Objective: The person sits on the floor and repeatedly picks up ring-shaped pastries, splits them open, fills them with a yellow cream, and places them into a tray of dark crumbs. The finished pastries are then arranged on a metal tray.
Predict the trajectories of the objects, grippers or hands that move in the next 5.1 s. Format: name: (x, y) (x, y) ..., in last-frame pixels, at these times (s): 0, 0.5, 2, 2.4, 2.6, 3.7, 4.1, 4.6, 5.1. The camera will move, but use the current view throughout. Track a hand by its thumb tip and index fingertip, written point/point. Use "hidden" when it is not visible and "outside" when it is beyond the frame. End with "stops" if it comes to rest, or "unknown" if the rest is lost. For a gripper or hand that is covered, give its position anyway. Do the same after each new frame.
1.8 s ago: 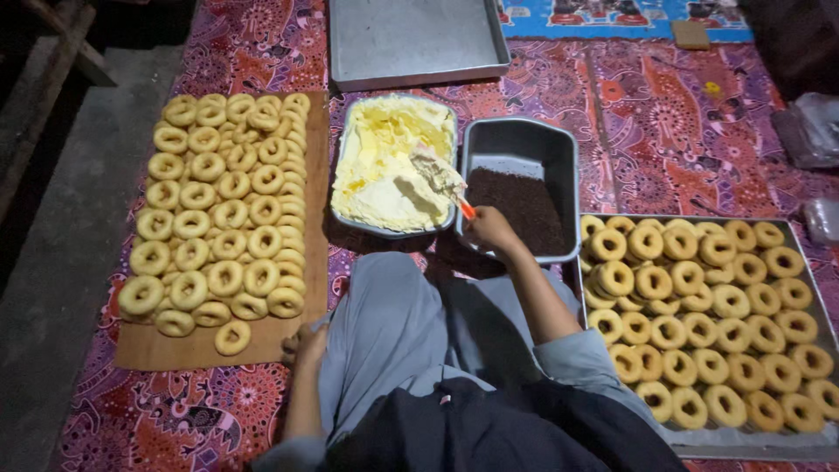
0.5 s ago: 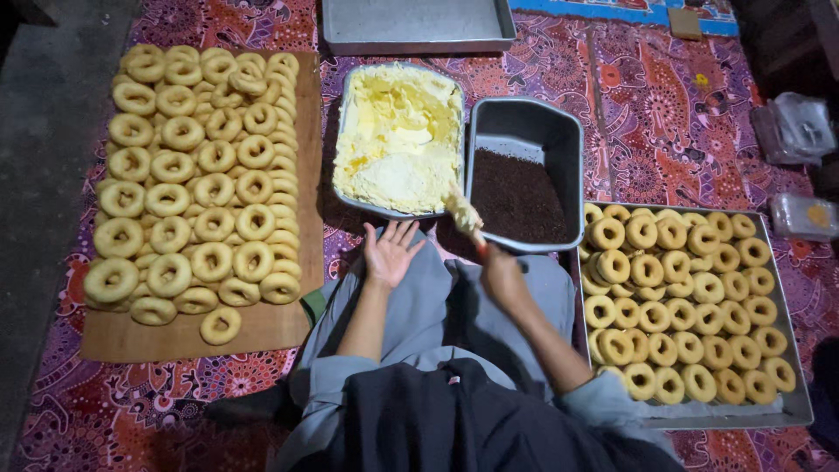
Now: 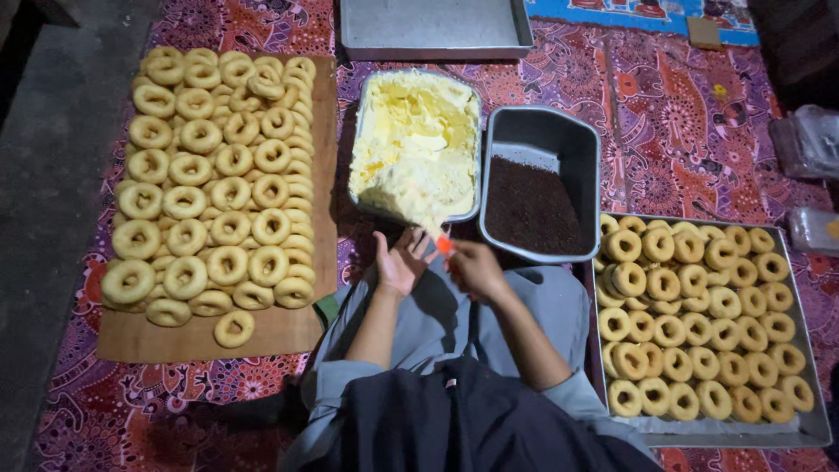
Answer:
spatula with orange handle: (434, 228) (459, 200) (366, 178) stops
ring-shaped pastry: (233, 329) (233, 329) (233, 329) (233, 329) (233, 329) (233, 360) (280, 315) (448, 299) (384, 286)
ring-shaped pastry: (629, 361) (629, 361) (629, 361) (629, 361) (629, 361) (635, 367) (632, 362) (583, 319) (411, 200)
left hand: (373, 232)/(413, 227) (377, 234)/(411, 226) (320, 295)/(317, 290) (251, 349)/(248, 349) (254, 347)/(250, 347) (250, 359)/(232, 362) (286, 311)/(268, 307) (440, 302)/(432, 285) (361, 272)/(383, 269)
right hand: (455, 252)/(446, 255) (482, 233)/(479, 216) (424, 214)/(429, 180) (616, 361)/(625, 357) (610, 360)/(621, 362) (605, 354)/(604, 357) (617, 353)/(625, 353) (582, 327)/(593, 315) (409, 225)/(406, 214)

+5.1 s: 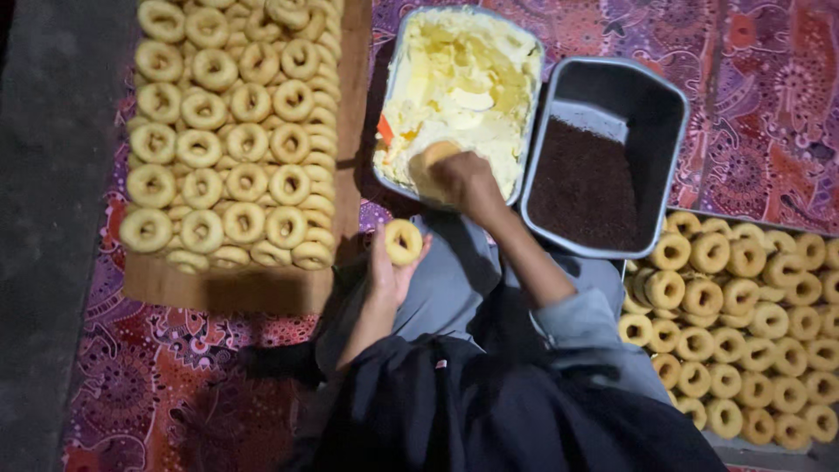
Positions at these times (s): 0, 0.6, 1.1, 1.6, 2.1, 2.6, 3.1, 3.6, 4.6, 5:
ring-shaped pastry: (401, 243) (398, 222) (406, 208) (481, 222) (561, 145) (598, 182) (824, 248) (806, 266) stops
ring-shaped pastry: (440, 157) (399, 197) (454, 142) (510, 188) (597, 193) (593, 191) (797, 254) hidden hidden hidden
ring-shaped pastry: (244, 222) (244, 222) (244, 222) (244, 222) hidden hidden hidden hidden (210, 198) (380, 223)
ring-shaped pastry: hidden hidden hidden hidden hidden hidden hidden hidden (198, 228) (413, 213)
left hand: (377, 227)/(402, 224) (372, 206)/(395, 194) (381, 213)/(402, 196) (465, 218)/(477, 208) (569, 148)/(568, 141) (576, 180)/(588, 175) (567, 191)/(566, 172) (321, 268)/(306, 262) (219, 205)/(199, 223) (363, 220)/(348, 211)
right hand: (434, 188)/(433, 175) (426, 202)/(422, 188) (437, 180)/(436, 164) (528, 207)/(533, 193) (620, 202)/(618, 192) (629, 182)/(647, 166) (833, 254)/(833, 255) (830, 275)/(822, 287) (532, 235)/(536, 227) (421, 218)/(428, 195)

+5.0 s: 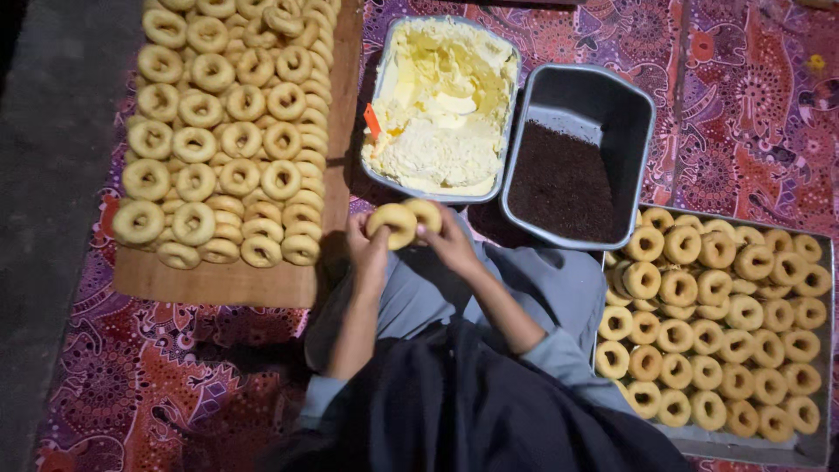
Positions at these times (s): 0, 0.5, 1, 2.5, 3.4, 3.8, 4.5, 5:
ring-shaped pastry: (391, 226) (389, 212) (389, 219) (548, 158) (819, 264) (833, 275) (828, 279) (838, 271)
ring-shaped pastry: (421, 216) (431, 152) (392, 192) (590, 211) (799, 265) (813, 275) (820, 285) hidden
left hand: (373, 224)/(359, 215) (364, 209)/(388, 201) (364, 214)/(385, 199) (545, 166)/(541, 162) (529, 207)/(525, 187) (346, 259)/(336, 251) (315, 285)/(304, 280) (330, 240)/(291, 236)
right hand: (429, 221)/(435, 200) (415, 189)/(419, 176) (410, 201)/(407, 187) (614, 210)/(603, 199) (835, 275)/(822, 271) outside/(836, 265) outside (694, 282)/(703, 279)

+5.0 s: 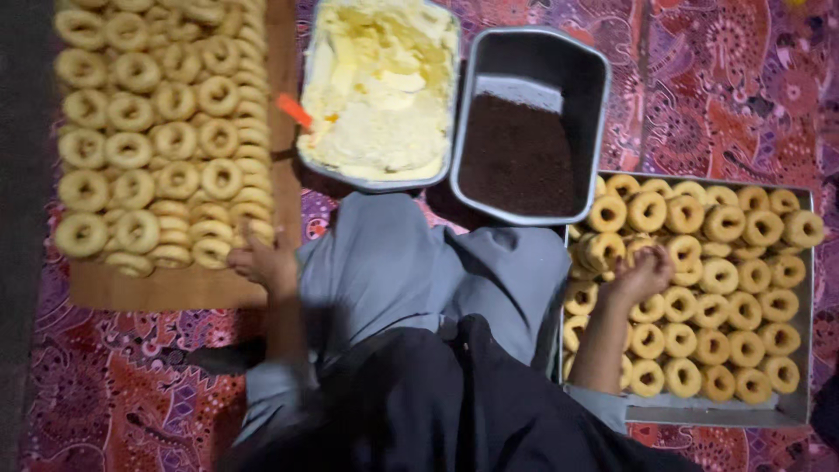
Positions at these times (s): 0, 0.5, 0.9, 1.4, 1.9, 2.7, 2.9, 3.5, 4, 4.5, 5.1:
ring-shaped pastry: (256, 233) (363, 237) (355, 230) (363, 206) (368, 204) (511, 137) (512, 129) (583, 169) (730, 259) (716, 263) (716, 263)
ring-shaped pastry: hidden (347, 249) (362, 198) (382, 137) (370, 156) (551, 173) (556, 177) (566, 174) (715, 270) hidden hidden
left hand: (283, 232)/(242, 231) (349, 248)/(325, 236) (330, 219)/(340, 214) (333, 197)/(354, 189) (336, 200)/(357, 191) (509, 149)/(500, 138) (514, 137)/(514, 126) (538, 164)/(543, 163) (424, 217)/(421, 196) (279, 234)/(227, 234) (325, 227)/(313, 226)
right hand: (652, 249)/(660, 244) (379, 231)/(378, 218) (375, 211)/(368, 187) (381, 177)/(375, 159) (382, 181)/(372, 161) (558, 181)/(558, 169) (577, 184)/(569, 168) (608, 172)/(601, 166) (749, 268)/(736, 263) (634, 222)/(635, 220) (389, 226)/(389, 204)

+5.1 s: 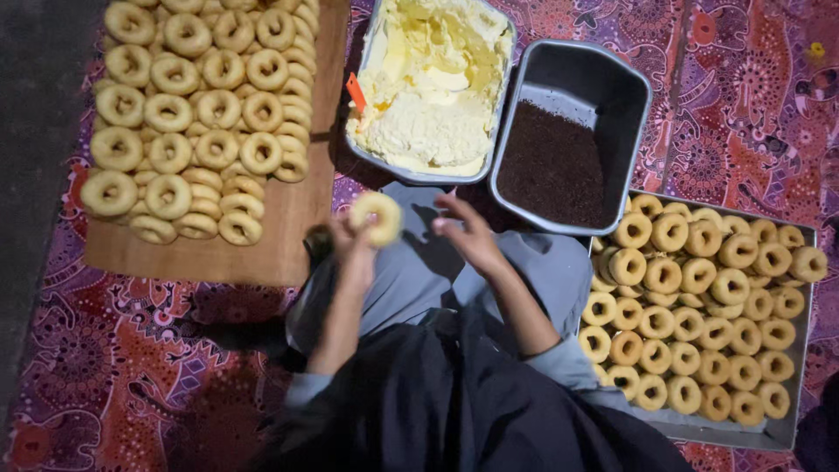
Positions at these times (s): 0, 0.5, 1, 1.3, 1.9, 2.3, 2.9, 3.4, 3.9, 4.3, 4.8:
ring-shaped pastry: (367, 226) (391, 228) (387, 203) (390, 199) (416, 211) (410, 218) (440, 226) (443, 237) (474, 227) (566, 157) (611, 174)
ring-shaped pastry: (376, 216) (402, 198) (428, 138) (405, 176) (449, 180) (482, 210) (482, 253) (461, 239) (543, 192) (581, 203) (571, 192)
left hand: (371, 219)/(357, 217) (375, 219)/(392, 212) (364, 201)/(385, 190) (367, 198)/(391, 186) (383, 199)/(413, 188) (377, 206)/(403, 193) (449, 239)/(420, 206) (408, 226)/(440, 213) (439, 220)/(460, 214) (549, 166)/(547, 159) (549, 184)/(562, 177)
right hand: (441, 225)/(441, 203) (416, 214)/(413, 191) (422, 177)/(420, 161) (415, 195)/(412, 176) (441, 218)/(436, 194) (496, 221)/(488, 194) (515, 250)/(484, 230) (478, 264)/(474, 236) (545, 210)/(545, 198) (598, 208)/(592, 196) (614, 189)/(635, 171)

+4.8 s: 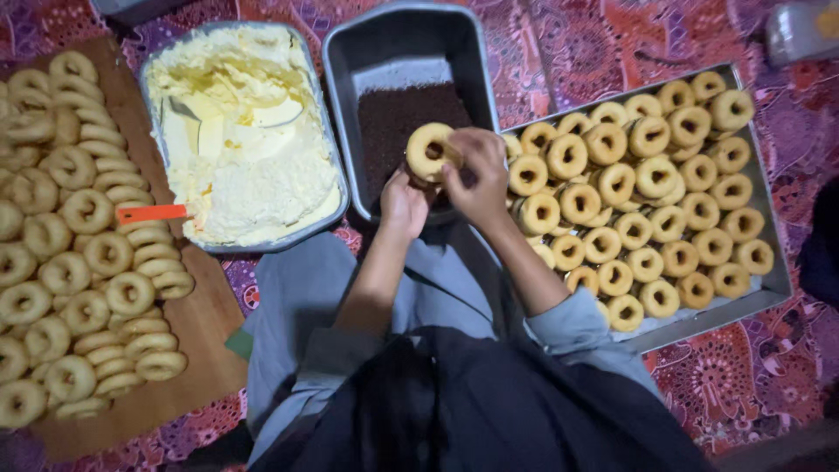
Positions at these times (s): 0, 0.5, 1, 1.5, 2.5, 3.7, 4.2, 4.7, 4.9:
ring-shaped pastry: (433, 151) (695, 151) (697, 165) (699, 175) stops
ring-shaped pastry: (426, 168) (674, 164) (686, 180) hidden hidden hidden hidden hidden hidden
ring-shaped pastry: hidden hidden hidden hidden (259, 269) (282, 251) (278, 245) (384, 180) (406, 136)
ring-shaped pastry: hidden hidden hidden hidden (293, 244) (246, 226) (258, 238) (444, 166) (457, 164)
left hand: (410, 162)/(422, 148) (387, 187)/(380, 172) (252, 309)/(243, 304) (130, 280)/(121, 302) (265, 270)/(254, 267) (252, 262)/(271, 238) (254, 257)/(271, 231) (377, 187)/(379, 180) (407, 146)/(403, 135)
right hand: (454, 156)/(463, 129) (692, 158)/(684, 153) (703, 164)/(709, 174) (582, 186)/(592, 180) (285, 253)/(285, 232) (269, 246)/(250, 230) (284, 256)/(267, 241) (442, 177)/(440, 165) (474, 162)/(469, 150)

